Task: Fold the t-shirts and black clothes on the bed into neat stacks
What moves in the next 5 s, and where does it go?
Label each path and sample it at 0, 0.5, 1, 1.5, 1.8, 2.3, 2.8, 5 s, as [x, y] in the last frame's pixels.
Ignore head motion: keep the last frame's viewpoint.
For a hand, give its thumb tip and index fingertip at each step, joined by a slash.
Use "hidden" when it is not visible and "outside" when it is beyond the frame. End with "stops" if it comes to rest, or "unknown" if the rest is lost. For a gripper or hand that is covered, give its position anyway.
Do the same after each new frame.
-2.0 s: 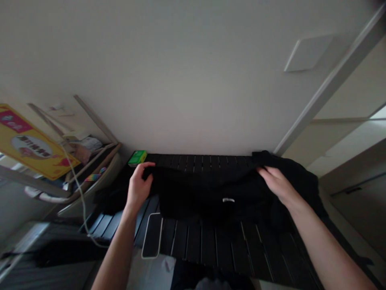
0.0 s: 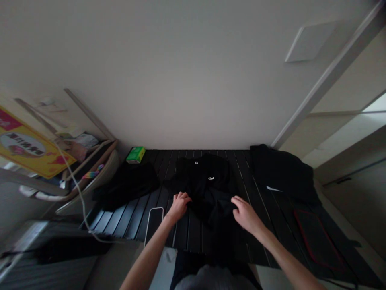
black t-shirt with white chest logo: [210, 203] [210, 204] [212, 203] [208, 206] [206, 204] [207, 182] [207, 188] [207, 201]
left hand: [184, 206]/[192, 204] [193, 204]/[199, 198] [169, 210]/[177, 207] [166, 183]/[165, 178] [172, 180]/[171, 177] [160, 151]/[157, 146] [185, 193]/[188, 181] unknown
right hand: [238, 212]/[228, 206] [228, 209]/[227, 206] unknown

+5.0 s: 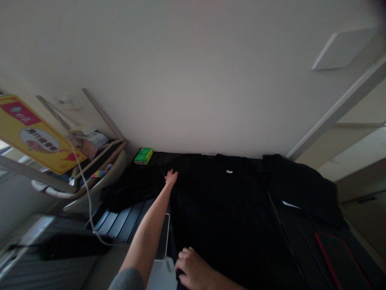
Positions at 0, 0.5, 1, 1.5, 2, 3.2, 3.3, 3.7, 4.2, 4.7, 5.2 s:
black t-shirt with white chest logo: [218, 211] [233, 218] [233, 209] [225, 203] [225, 199] [227, 204] [227, 204] [227, 209] [227, 215] [232, 216] [232, 210]
right hand: [180, 281]/[175, 276] outside/[199, 289] [224, 228]/[218, 220] [191, 164]/[193, 155] [193, 156]/[195, 153] [213, 170]/[218, 167] [215, 171]/[217, 169] [216, 174]/[220, 175] [222, 189]/[224, 181] [252, 182]/[261, 175] [250, 170]/[255, 164]

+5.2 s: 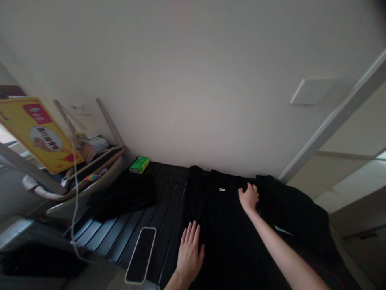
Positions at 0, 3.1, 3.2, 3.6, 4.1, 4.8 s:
black t-shirt with white chest logo: [222, 230] [205, 261] [206, 263] [204, 265] outside [204, 237]
left hand: [200, 248]/[202, 231] outside outside outside unknown
right hand: [242, 188]/[248, 183] outside unknown

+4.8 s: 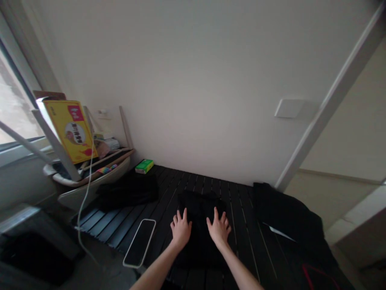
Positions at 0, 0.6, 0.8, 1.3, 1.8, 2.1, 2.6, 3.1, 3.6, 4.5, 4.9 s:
black t-shirt with white chest logo: [201, 230] [214, 235] [244, 220] [288, 211] [286, 209] stops
black t-shirt with faint gray logo: [129, 191] [129, 191] [129, 191] [129, 191] [129, 191] [129, 191] [145, 201] [207, 196] [200, 233] [202, 231] [206, 236]
left hand: [189, 222]/[185, 209] [211, 220]/[209, 207] [243, 214]/[244, 198] [247, 211]/[250, 202] [156, 205]/[157, 195] [145, 204]/[149, 197] [171, 190]/[172, 191] [193, 164]/[196, 166] [190, 180]/[191, 178] [187, 219]/[192, 217] [208, 218]/[210, 219]
right hand: [210, 219]/[216, 209] [231, 220]/[227, 209] [267, 213]/[259, 198] [273, 212]/[279, 202] [242, 221]/[248, 211] [226, 223]/[228, 212] [225, 225]/[228, 214] [218, 206]/[226, 195] [229, 193]/[230, 193] [228, 223]/[226, 206] [206, 240]/[206, 210]

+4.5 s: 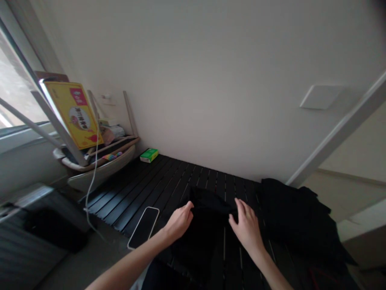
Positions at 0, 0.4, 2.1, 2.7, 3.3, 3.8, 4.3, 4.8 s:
black t-shirt with faint gray logo: [205, 226] [209, 233] [184, 237] [202, 232] [199, 224] [203, 216] stops
left hand: [190, 213]/[195, 211] [214, 217]/[216, 218] [172, 173]/[171, 166] [204, 213]/[200, 200] [176, 192]/[184, 181] [171, 178]/[173, 171] [194, 179]/[193, 172] [184, 196]/[189, 186]
right hand: [232, 219]/[232, 203] [209, 236]/[210, 205] [212, 243]/[208, 238] [213, 239]/[216, 220] [236, 213]/[231, 201] [245, 198]/[251, 187] [217, 187]/[222, 180] [218, 186]/[222, 180]

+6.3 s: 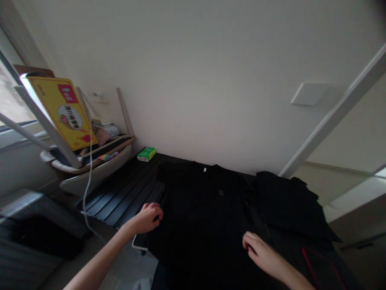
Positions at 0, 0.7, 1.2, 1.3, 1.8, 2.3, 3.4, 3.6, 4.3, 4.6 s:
black t-shirt with faint gray logo: [202, 219] [201, 217] [210, 219] [210, 219] [210, 223] [212, 229] [220, 226] [224, 225] [214, 224] [214, 227]
left hand: [156, 220]/[162, 220] [175, 173]/[173, 167] [212, 192]/[216, 183] [207, 192]/[213, 181] [184, 219]/[183, 216] [196, 271]/[201, 262] [200, 220]/[202, 204] stops
right hand: [251, 249]/[245, 251] [228, 223]/[229, 210] [228, 222]/[229, 209] [229, 222]/[229, 209] [229, 223]/[230, 210] [231, 224]/[231, 212] [236, 189]/[242, 185] [227, 171]/[232, 167] [206, 182]/[208, 175] [221, 208]/[222, 203]

